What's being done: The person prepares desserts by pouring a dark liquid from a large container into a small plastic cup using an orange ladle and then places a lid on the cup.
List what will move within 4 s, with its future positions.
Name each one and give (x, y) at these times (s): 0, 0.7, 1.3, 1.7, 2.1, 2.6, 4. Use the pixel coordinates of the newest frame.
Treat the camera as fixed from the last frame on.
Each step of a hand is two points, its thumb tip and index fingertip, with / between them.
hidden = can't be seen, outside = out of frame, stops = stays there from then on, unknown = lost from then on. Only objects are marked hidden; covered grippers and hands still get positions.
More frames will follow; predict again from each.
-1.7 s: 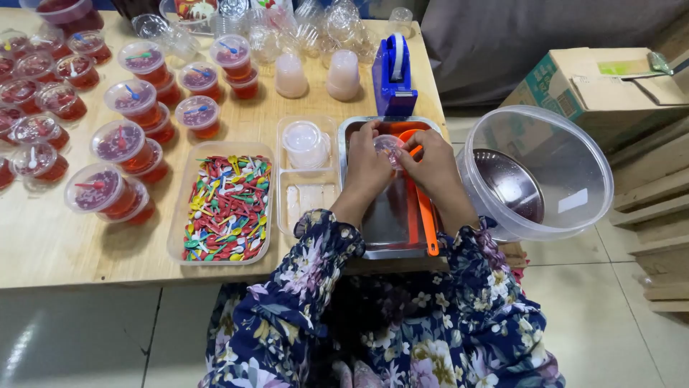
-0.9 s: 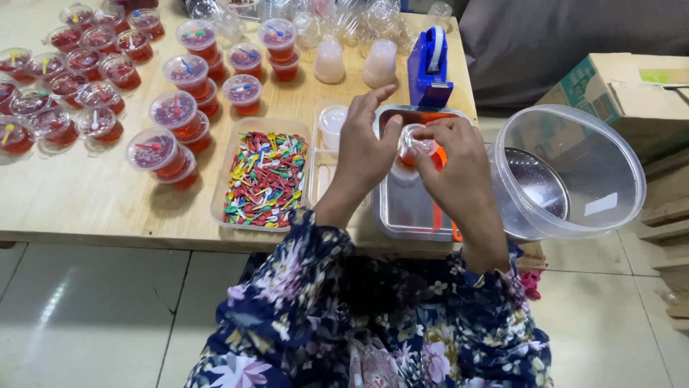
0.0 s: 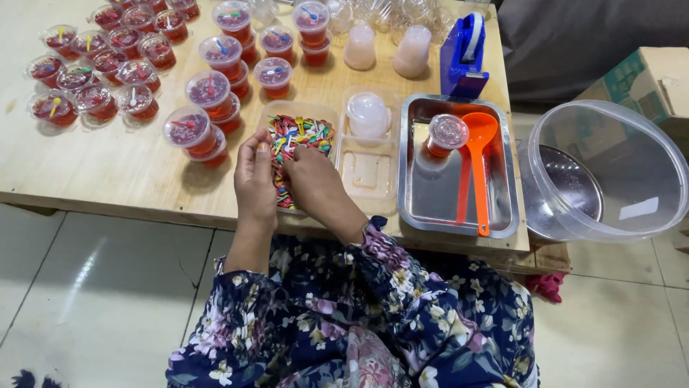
small yellow plastic spoon: hidden (311, 146) (462, 116) (459, 121) (459, 128) hidden hidden
left hand: (265, 147)/(266, 132) (315, 152)/(314, 146) (452, 122)/(455, 112) (449, 125)/(453, 124) (446, 126)/(451, 121) (465, 63)/(466, 71) (464, 92)/(462, 96)
right hand: (287, 181)/(289, 178) (318, 154)/(316, 148) (468, 119)/(467, 116) (461, 123)/(460, 126) (470, 123)/(467, 124) (490, 68)/(489, 70) (475, 92)/(471, 92)

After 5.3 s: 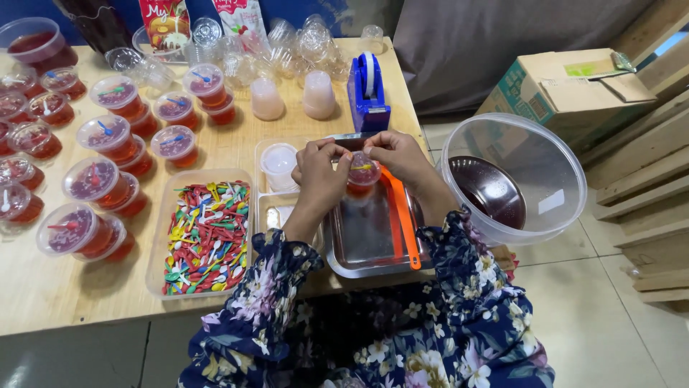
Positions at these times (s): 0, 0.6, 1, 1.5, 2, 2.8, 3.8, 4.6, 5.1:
left hand: (349, 155)/(348, 158) (356, 174)/(347, 147) (357, 175)/(348, 150) (356, 174)/(354, 164) (352, 172)/(353, 165) (354, 173)/(351, 162) (349, 171)/(353, 159) (353, 171)/(352, 159) (346, 171)/(353, 158)
right hand: (365, 154)/(360, 150) (361, 163)/(361, 160) (357, 166)/(360, 160) (358, 162)/(359, 157) (356, 169)/(358, 155) (357, 166)/(360, 156) (358, 175)/(358, 156) (359, 158)/(361, 155) (356, 168)/(360, 150)

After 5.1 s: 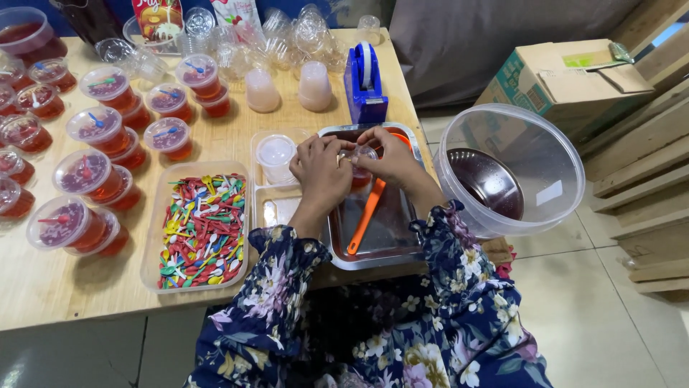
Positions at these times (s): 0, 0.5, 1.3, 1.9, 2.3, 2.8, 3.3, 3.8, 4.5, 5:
lidded plastic cup of red dessert: (361, 165) (361, 165) (360, 165) (361, 163) (359, 165) (357, 163) (356, 161) (337, 129) (153, 68) (141, 76)
small yellow plastic spoon: (358, 159) (358, 159) (358, 159) (358, 159) (358, 159) (357, 159) (358, 158) (336, 125) (153, 64) (139, 69)
left hand: (344, 163)/(352, 150) (349, 164)/(351, 151) (344, 162)/(351, 149) (351, 164)/(350, 147) (344, 157)/(344, 140) (341, 152)/(334, 136) (354, 158)/(341, 146) (310, 106)/(320, 111) (43, 19)/(106, 47) (82, 38)/(126, 61)
right hand: (355, 160)/(358, 142) (356, 154)/(359, 141) (357, 154)/(359, 144) (360, 153)/(360, 141) (368, 138)/(365, 138) (370, 147)/(369, 143) (369, 150)/(372, 145) (359, 120)/(361, 112) (168, 54)/(162, 49) (160, 59)/(151, 55)

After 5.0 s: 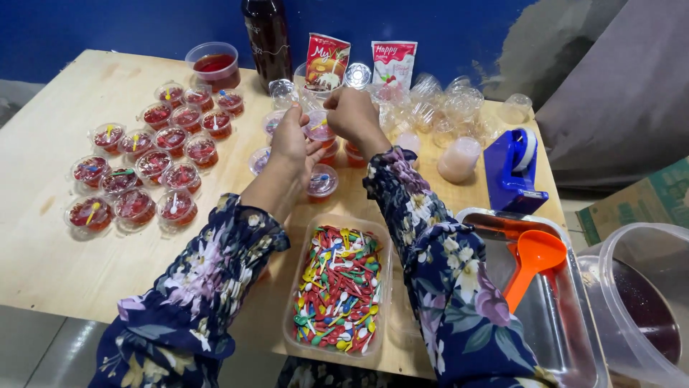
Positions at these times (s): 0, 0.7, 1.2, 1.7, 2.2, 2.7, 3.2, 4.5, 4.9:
empty clear plastic cup: hidden hidden hidden hidden hidden hidden (405, 139) (412, 140) (428, 124)
left hand: (295, 99)/(308, 114) (316, 109)/(319, 123) (393, 91)/(402, 103) (395, 105)/(392, 123) (406, 99)/(395, 118) (395, 110)/(386, 129) (409, 118)/(399, 138) (419, 112)/(405, 132) (422, 119)/(420, 123)
right hand: (330, 113)/(322, 107) (338, 107)/(332, 94) (429, 109)/(419, 102) (418, 137)/(406, 118) (412, 124)/(409, 113) (401, 133)/(403, 125) (402, 136)/(402, 125) (410, 136)/(410, 126) (427, 134)/(439, 103)

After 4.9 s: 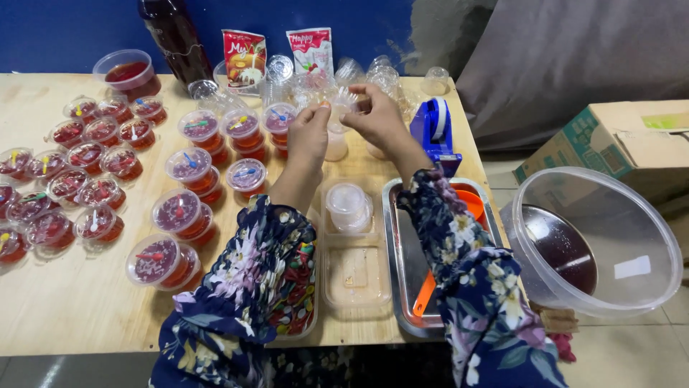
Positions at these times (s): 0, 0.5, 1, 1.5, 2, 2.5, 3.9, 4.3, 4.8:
orange ladle: (447, 248) (447, 248) (448, 247) (446, 245) (590, 191) (536, 213) (546, 210) (536, 220) (552, 209)
empty clear plastic cup: (340, 110) (428, 199) (413, 197) (422, 198) (433, 191) stops
left hand: (329, 105)/(331, 109) (419, 180)/(409, 184) (409, 182)/(392, 175) (444, 215)/(395, 176) (454, 209)/(413, 175) stops
right hand: (342, 119)/(350, 88) (433, 214)/(436, 168) (452, 252)/(434, 232) (445, 249)/(441, 246) (589, 184)/(591, 187) (530, 211)/(532, 209) (535, 207)/(539, 214) (531, 215)/(534, 208) (544, 200)/(545, 209)

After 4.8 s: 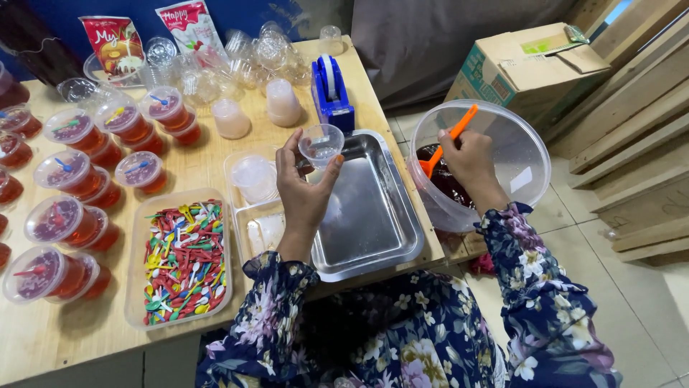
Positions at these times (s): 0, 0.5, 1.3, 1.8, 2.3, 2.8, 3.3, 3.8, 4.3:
orange ladle: (447, 142) (435, 156) (438, 148) (440, 147) (436, 153) (451, 142) (464, 134) (437, 158) (459, 141)
right hand: (439, 136)/(444, 144) (432, 149)/(435, 147) (435, 141)/(440, 139) (428, 152)/(435, 155) (430, 152)/(433, 148) (448, 129)/(448, 139) (477, 115)/(468, 130) (427, 166)/(430, 165) (463, 120)/(457, 135)

